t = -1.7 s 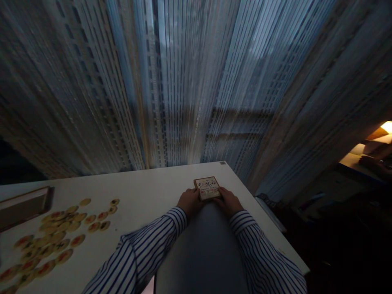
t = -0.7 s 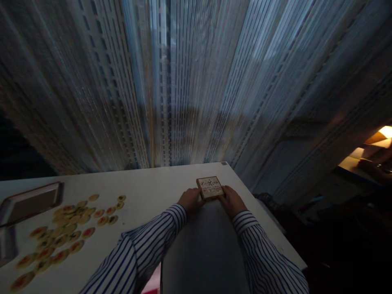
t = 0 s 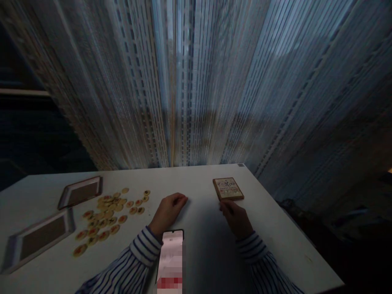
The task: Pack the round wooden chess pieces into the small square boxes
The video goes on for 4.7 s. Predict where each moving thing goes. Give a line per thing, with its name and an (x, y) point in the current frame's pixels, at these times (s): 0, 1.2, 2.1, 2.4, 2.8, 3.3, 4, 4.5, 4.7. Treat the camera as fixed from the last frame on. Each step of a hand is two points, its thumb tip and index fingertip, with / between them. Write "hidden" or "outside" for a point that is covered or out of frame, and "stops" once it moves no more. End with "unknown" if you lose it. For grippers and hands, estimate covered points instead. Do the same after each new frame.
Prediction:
left hand: (187, 198)/(188, 202) (152, 244)/(160, 237) (96, 279)/(107, 267) (67, 286)/(79, 273) outside/(16, 283) outside/(0, 265) outside/(8, 257) (0, 268)/(16, 255) outside/(10, 256)
right hand: (221, 204)/(218, 205) (182, 235)/(178, 230) (168, 233)/(174, 234) (157, 229)/(161, 227) (113, 236)/(119, 243) (81, 232)/(84, 237) (66, 224)/(75, 224) (66, 227)/(75, 226) (66, 227)/(74, 226)

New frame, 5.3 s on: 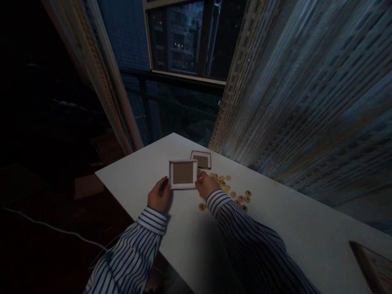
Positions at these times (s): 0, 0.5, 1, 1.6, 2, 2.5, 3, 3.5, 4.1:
open square box with white inner walls: (183, 174) (191, 179) (208, 190) (236, 205) (253, 214) (277, 223) (297, 234) (296, 235) (293, 233)
left hand: (169, 185)/(167, 177) (178, 186)/(177, 179) (192, 192)/(191, 178) (225, 224)/(217, 191) (240, 232)/(232, 198) (259, 236)/(254, 210) (278, 241)/(274, 222) (278, 241)/(275, 226) (272, 240)/(273, 227)
right hand: (198, 183)/(197, 178) (206, 186)/(202, 185) (225, 200)/(224, 180) (255, 235)/(249, 194) (274, 252)/(268, 206) (300, 261)/(292, 222) (318, 270)/(309, 239) (310, 267)/(307, 239) (311, 268)/(309, 241)

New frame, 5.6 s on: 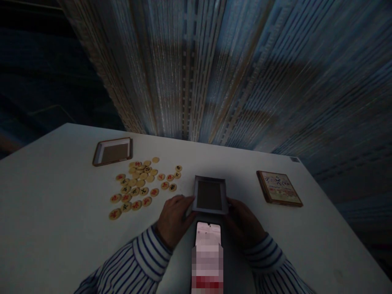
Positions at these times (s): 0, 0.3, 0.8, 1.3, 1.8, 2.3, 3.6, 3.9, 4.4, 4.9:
round wooden chess piece: (178, 176) (178, 176) (178, 176) (178, 176) (178, 176) (178, 176) (179, 173) (179, 174) (184, 167) (195, 168)
left hand: (196, 211)/(195, 199) (195, 211)/(194, 199) (194, 211)/(195, 199) (195, 211)/(195, 198) (196, 212)/(194, 197) (182, 193)/(182, 184) (177, 177)/(178, 172) (177, 176)/(179, 170) (183, 170)/(186, 162) (194, 175)/(195, 163)
right hand: (227, 216)/(225, 198) (226, 216)/(225, 198) (226, 216)/(225, 198) (224, 215)/(225, 199) (225, 214)/(225, 199) (227, 198)/(225, 189) (205, 169)/(202, 162) (205, 169)/(202, 163) (206, 169)/(204, 161) (201, 169)/(198, 166)

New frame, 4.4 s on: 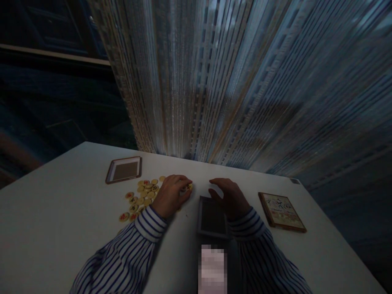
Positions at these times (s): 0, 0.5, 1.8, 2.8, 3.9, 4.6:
round wooden chess piece: (190, 187) (202, 190) (214, 196) (215, 216) (229, 224) (227, 223)
left hand: (190, 190)/(192, 183) (201, 197)/(201, 185) (214, 201)/(215, 190) (212, 219)/(214, 211) (197, 223)/(199, 218) (197, 226)/(200, 219)
right hand: (211, 190)/(209, 183) (207, 192)/(204, 189) (217, 203)/(215, 195) (215, 226)/(215, 216) (230, 228)/(227, 221) (227, 228)/(225, 223)

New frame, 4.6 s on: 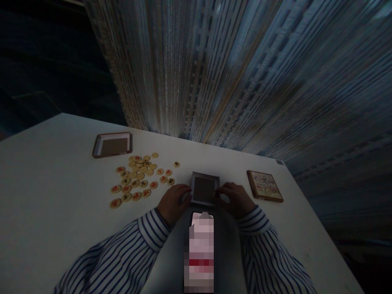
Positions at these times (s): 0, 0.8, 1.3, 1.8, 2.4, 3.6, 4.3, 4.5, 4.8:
right hand: (217, 198)/(215, 194) (214, 199)/(214, 196) (214, 199)/(213, 198) (217, 202)/(213, 201) (217, 202)/(212, 201) (219, 209)/(217, 193) stops

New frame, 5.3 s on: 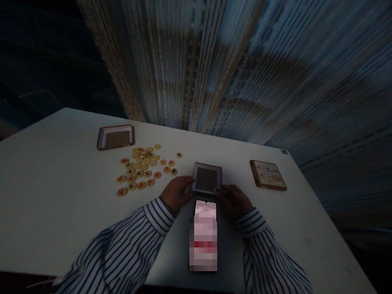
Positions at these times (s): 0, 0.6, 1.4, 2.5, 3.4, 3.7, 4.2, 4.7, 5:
left hand: (192, 191)/(195, 181) (193, 191)/(194, 182) (185, 200)/(186, 192) (160, 204)/(163, 205) (133, 200)/(135, 194) (128, 196)/(129, 189) (130, 192)/(130, 181) stops
right hand: (220, 196)/(219, 186) (221, 191)/(222, 184) (223, 192)/(221, 187) (206, 194)/(200, 191) (179, 197)/(173, 194) (172, 200)/(167, 196) (170, 199)/(165, 195) stops

